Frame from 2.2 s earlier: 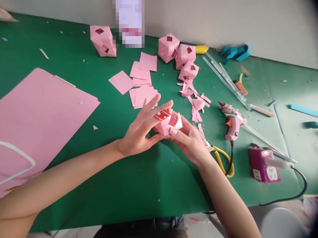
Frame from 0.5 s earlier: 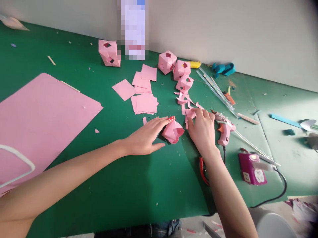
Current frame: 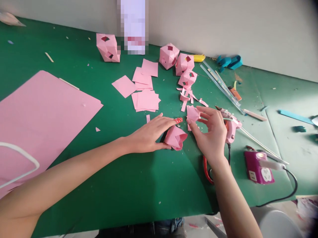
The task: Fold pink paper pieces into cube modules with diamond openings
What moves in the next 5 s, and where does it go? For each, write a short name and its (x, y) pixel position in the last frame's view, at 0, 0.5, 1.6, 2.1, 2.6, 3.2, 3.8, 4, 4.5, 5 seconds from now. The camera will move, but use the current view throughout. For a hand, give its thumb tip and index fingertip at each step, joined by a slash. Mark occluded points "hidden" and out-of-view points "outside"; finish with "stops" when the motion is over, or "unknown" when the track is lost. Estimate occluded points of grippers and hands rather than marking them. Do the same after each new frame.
partly assembled pink paper cube module: (175, 138) (169, 125) (170, 128) (170, 129) (171, 133) (167, 129) (170, 138) stops
folded pink paper piece: (193, 114) (190, 121) (189, 125) (189, 124) (186, 131) (190, 126) (196, 128) (192, 127) (188, 129) (182, 132)
left hand: (174, 150)/(183, 124) (171, 137)/(172, 112) (170, 140)/(178, 119) (170, 140)/(178, 120) (171, 144)/(179, 126) (164, 130)/(171, 110) (170, 132)/(182, 127) (169, 126)/(182, 131) (174, 151)/(184, 132) (171, 154)/(184, 123)
right hand: (189, 120)/(194, 109) (186, 130)/(193, 118) (192, 129)/(190, 116) (190, 133)/(193, 114) (188, 135)/(186, 116) (195, 125)/(195, 119) (199, 132)/(198, 127) (196, 132)/(196, 122) (190, 131)/(191, 125) (185, 131)/(185, 128)

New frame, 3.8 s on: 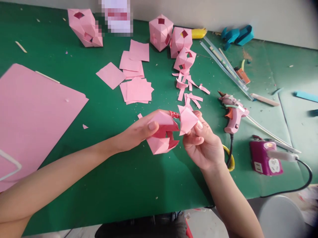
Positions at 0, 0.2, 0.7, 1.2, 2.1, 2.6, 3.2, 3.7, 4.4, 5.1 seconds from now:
partly assembled pink paper cube module: (162, 133) (164, 130) (162, 130) (162, 131) (160, 131) (161, 129) (163, 119) (161, 121) (159, 122) (164, 120)
folded pink paper piece: (188, 120) (182, 119) (177, 121) (172, 125) (168, 128) (170, 127) (202, 112) (185, 116) (176, 119) (182, 116)
left hand: (159, 126)/(177, 119) (159, 119)/(177, 123) (165, 148)/(180, 124) (163, 151)/(179, 114) (163, 150)/(173, 106) (163, 146)/(173, 105) (157, 119)/(175, 110) (151, 104)/(173, 124) (152, 107)/(171, 124) (155, 97)/(175, 120)
right hand: (194, 124)/(195, 118) (190, 124)/(192, 112) (184, 124)/(186, 116) (178, 124)/(179, 120) (170, 132)/(176, 127) (171, 132)/(178, 128) (205, 115)/(207, 109) (189, 119)/(185, 110) (176, 124)/(180, 116) (188, 121)/(187, 110)

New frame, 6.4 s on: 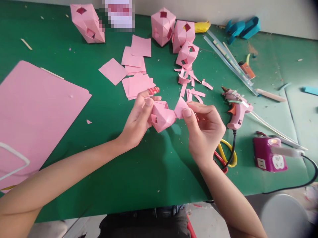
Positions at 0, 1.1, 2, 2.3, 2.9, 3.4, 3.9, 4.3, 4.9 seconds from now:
partly assembled pink paper cube module: (162, 116) (163, 111) (166, 112) (165, 111) (167, 108) (170, 112) stops
folded pink paper piece: (181, 108) (177, 109) (176, 116) (175, 116) (179, 109) (184, 110) (184, 110) (181, 111) (182, 112)
left hand: (150, 98)/(157, 92) (171, 125)/(166, 94) (159, 117)/(168, 96) (156, 110)/(164, 92) (173, 117)/(165, 95) (172, 123)/(170, 103) (172, 125)/(173, 102) (173, 134)/(169, 115) (173, 133)/(172, 121)
right hand: (185, 109)/(187, 109) (182, 111)/(180, 108) (176, 120)/(174, 104) (172, 122)/(172, 104) (176, 115)/(179, 105) (180, 116)/(187, 101) (182, 113)/(185, 101) (176, 119)/(184, 103) (175, 120)/(181, 103)

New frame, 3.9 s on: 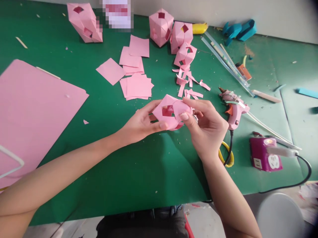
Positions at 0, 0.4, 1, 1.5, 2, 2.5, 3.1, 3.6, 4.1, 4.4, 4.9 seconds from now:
folded pink paper piece: (181, 110) (178, 112) (179, 112) (179, 111) (180, 113) (180, 112) (177, 113) (176, 110) (175, 110) stops
left hand: (169, 126)/(170, 103) (171, 135)/(166, 115) (171, 133)/(170, 122) (172, 131)/(170, 121) (171, 134)/(170, 125) (171, 136)/(170, 127) (170, 134)/(169, 121) (168, 130)/(171, 112) (167, 128)/(170, 113) (168, 128)/(170, 114) (168, 131)/(169, 114)
right hand: (179, 113)/(183, 102) (173, 119)/(181, 103) (173, 120)/(178, 103) (174, 118)/(178, 103) (176, 116)/(179, 105) (177, 115)/(181, 105) (179, 116)/(177, 105) (177, 116)/(178, 104) (177, 117)/(178, 105) (175, 118)/(176, 107) (174, 120)/(176, 106)

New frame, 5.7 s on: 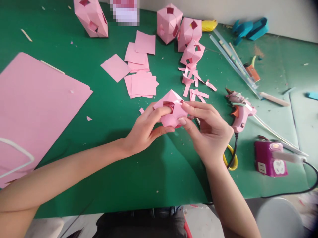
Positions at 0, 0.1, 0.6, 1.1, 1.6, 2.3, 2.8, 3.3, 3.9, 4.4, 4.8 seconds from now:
partly assembled pink paper cube module: (170, 109) (171, 109) (172, 111) (170, 109) (170, 107) (169, 105) (170, 108) (172, 110) (174, 120) (173, 120) (171, 112)
folded pink paper piece: (179, 110) (181, 112) (181, 113) (180, 110) (179, 108) (177, 108) (179, 111) (180, 115) (181, 127) (179, 129) (179, 118)
left hand: (175, 131)/(174, 116) (173, 131)/(174, 116) (174, 132)/(174, 118) (173, 132)/(171, 115) (175, 128)/(171, 113) (173, 125)/(169, 111) (175, 131)/(173, 116) (176, 133)/(175, 116) (164, 123)/(163, 94) (169, 126)/(174, 108) (164, 117)/(166, 98)
right hand: (180, 119)/(182, 107) (181, 122)/(183, 106) (181, 121)/(183, 109) (182, 121)/(184, 100) (180, 119)/(191, 98) (177, 118)/(192, 111) (176, 118)/(187, 105) (180, 119)/(186, 109) (177, 139)/(185, 118) (175, 140)/(181, 121) (177, 126)/(184, 112)

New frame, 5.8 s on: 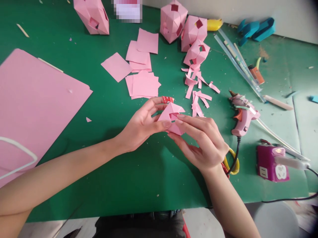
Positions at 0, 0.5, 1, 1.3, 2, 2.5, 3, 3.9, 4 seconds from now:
partly assembled pink paper cube module: (172, 118) (164, 117) (163, 116) (160, 109) (166, 117) (163, 121) (156, 119) (161, 119) (159, 116)
folded pink paper piece: (190, 80) (190, 80) (190, 80) (190, 80) (200, 113) (192, 115) (179, 138) (177, 127) (177, 125)
left hand: (172, 121)/(171, 102) (159, 99)/(173, 100) (155, 94)/(170, 94) (153, 93)/(166, 95) (168, 133)/(176, 106) (164, 135)/(178, 100) (151, 98)/(169, 96) (155, 98)/(172, 98) (154, 98)/(168, 96)
right hand: (171, 134)/(174, 123) (176, 135)/(188, 104) (177, 130)/(193, 104) (199, 110)/(208, 93) (207, 101)/(199, 90) (204, 118)/(197, 100) (178, 150)/(179, 119) (177, 139)/(177, 119) (178, 137)/(178, 117)

